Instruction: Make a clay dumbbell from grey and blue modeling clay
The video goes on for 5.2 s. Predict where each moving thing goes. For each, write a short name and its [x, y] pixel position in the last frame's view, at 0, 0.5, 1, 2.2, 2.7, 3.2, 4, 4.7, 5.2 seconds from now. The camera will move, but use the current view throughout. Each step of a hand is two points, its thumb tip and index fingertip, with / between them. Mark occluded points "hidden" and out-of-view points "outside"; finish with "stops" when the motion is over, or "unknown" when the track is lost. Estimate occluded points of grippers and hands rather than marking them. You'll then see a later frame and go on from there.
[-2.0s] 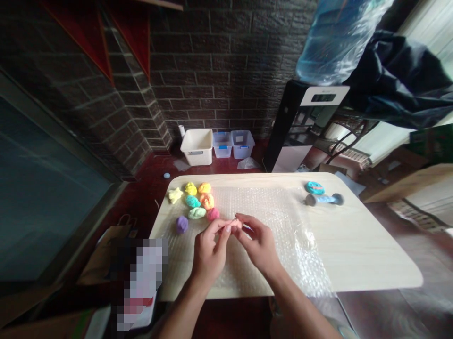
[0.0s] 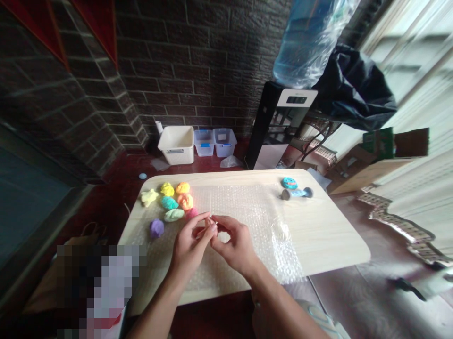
left hand: [215, 223]/[211, 214] [210, 222]/[211, 217] [207, 222]/[212, 217] [209, 223]/[213, 216] [210, 221]/[211, 217] [223, 236]/[219, 220] [215, 225]/[215, 220] [211, 223]/[214, 223] [216, 228]/[215, 221]
right hand: [208, 234]/[206, 219] [209, 230]/[204, 223] [208, 232]/[209, 221] [207, 233]/[214, 231] [211, 229]/[216, 230] [213, 226]/[214, 223] [210, 231]/[206, 227] [208, 235]/[205, 242] [212, 233]/[209, 224]

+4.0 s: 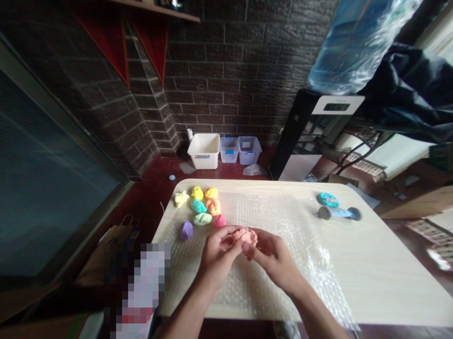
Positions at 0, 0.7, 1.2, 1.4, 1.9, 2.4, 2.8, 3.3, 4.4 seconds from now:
salmon pink clay lump: [245, 237] [245, 245] [244, 240] [246, 244] [245, 240] [245, 239] [242, 240] [244, 243] [241, 258]
left hand: [249, 238]/[247, 231] [244, 234]/[245, 234] [248, 240]/[246, 232] [247, 240]/[248, 237] [245, 232]/[245, 234] [242, 230]/[242, 235] [249, 235]/[245, 243] [242, 230]/[242, 242] [235, 227]/[236, 250]
right hand: [244, 243]/[237, 237] [243, 248]/[237, 254] [244, 245]/[239, 235] [248, 242]/[241, 242] [244, 245]/[241, 235] [248, 242]/[242, 232] [239, 253]/[241, 241] [241, 250]/[244, 250] [239, 247]/[238, 256]

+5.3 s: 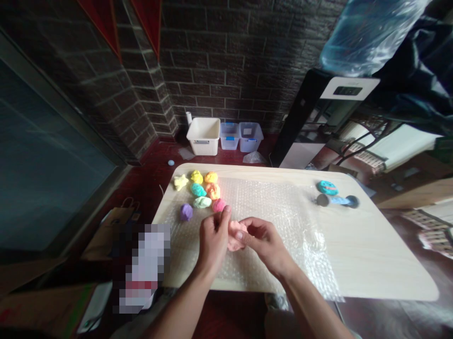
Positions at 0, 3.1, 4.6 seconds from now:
salmon pink clay lump: [236, 235] [235, 232] [245, 236]
right hand: [235, 233]/[235, 232] [237, 233]/[230, 246] [255, 209]/[254, 239]

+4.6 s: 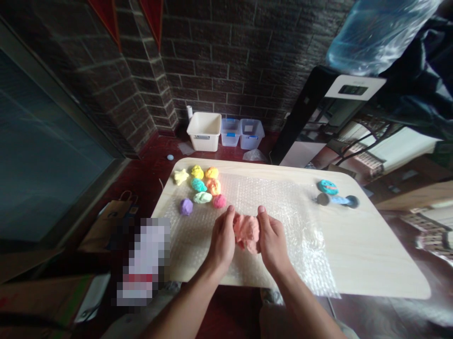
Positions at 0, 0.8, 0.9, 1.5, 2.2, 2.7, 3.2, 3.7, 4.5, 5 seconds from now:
salmon pink clay lump: [246, 233] [246, 236] [244, 239] [250, 227] [238, 211] [246, 215] [248, 215] [246, 211] [246, 215] [242, 214]
left hand: [235, 205]/[238, 229] [238, 208]/[238, 233] [238, 208]/[239, 232] [240, 212]/[237, 216] [244, 208]/[246, 211] [249, 210]/[252, 215] [247, 213]/[244, 216] [246, 219]/[248, 198] [252, 217]/[253, 205] [249, 217]/[244, 205]
right hand: [258, 206]/[255, 236] [251, 209]/[246, 240] [248, 211]/[244, 241] [260, 206]/[252, 231] [249, 214]/[250, 209] [254, 208]/[248, 215] [252, 211]/[248, 213] [247, 216]/[246, 212] [244, 222]/[252, 213] [248, 217]/[247, 215]

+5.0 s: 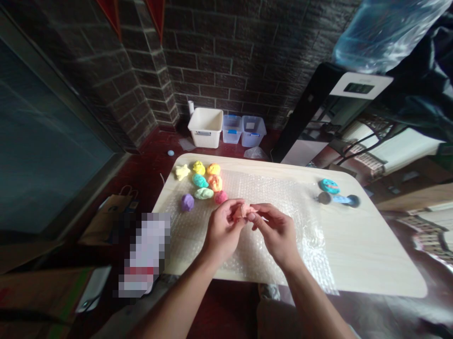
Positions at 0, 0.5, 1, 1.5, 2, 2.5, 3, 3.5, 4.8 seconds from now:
salmon pink clay lump: [243, 211] [251, 217] [248, 207] [244, 209] [235, 207] [244, 208] [243, 210] [235, 208] [254, 224]
left hand: [251, 214]/[246, 202] [258, 216]/[258, 213] [255, 213]/[257, 215] [248, 211]/[252, 215] [245, 210]/[245, 208] [250, 210]/[251, 209] [255, 217]/[251, 204] [250, 213]/[246, 199] [269, 231]/[261, 239]
right hand: [249, 214]/[248, 212] [251, 214]/[245, 210] [255, 212]/[256, 209] [246, 218]/[246, 219] [242, 224]/[234, 214] [252, 215]/[250, 204] [248, 221]/[245, 213] [256, 223]/[247, 212] [253, 213]/[250, 212]

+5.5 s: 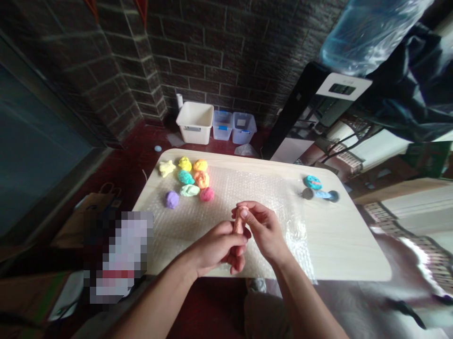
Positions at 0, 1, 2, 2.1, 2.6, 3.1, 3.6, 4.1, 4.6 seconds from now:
salmon pink clay lump: [239, 226] [235, 221] [234, 225] [229, 234] [223, 240] [220, 241] [225, 229] [238, 215] [233, 210]
left hand: [254, 240]/[242, 243] [243, 221]/[243, 227] [239, 208]/[243, 216] [240, 209]/[245, 217] [236, 208]/[234, 221] [224, 195]/[219, 225] [226, 199]/[226, 197] [235, 210]/[237, 199] [232, 208]/[232, 206]
right hand: [240, 209]/[236, 208] [237, 215]/[231, 219] [239, 217]/[232, 209] [252, 213]/[245, 199] [246, 213]/[237, 206] [237, 215]/[228, 211] [226, 219]/[223, 235] [232, 216]/[232, 211] [233, 216]/[232, 206]

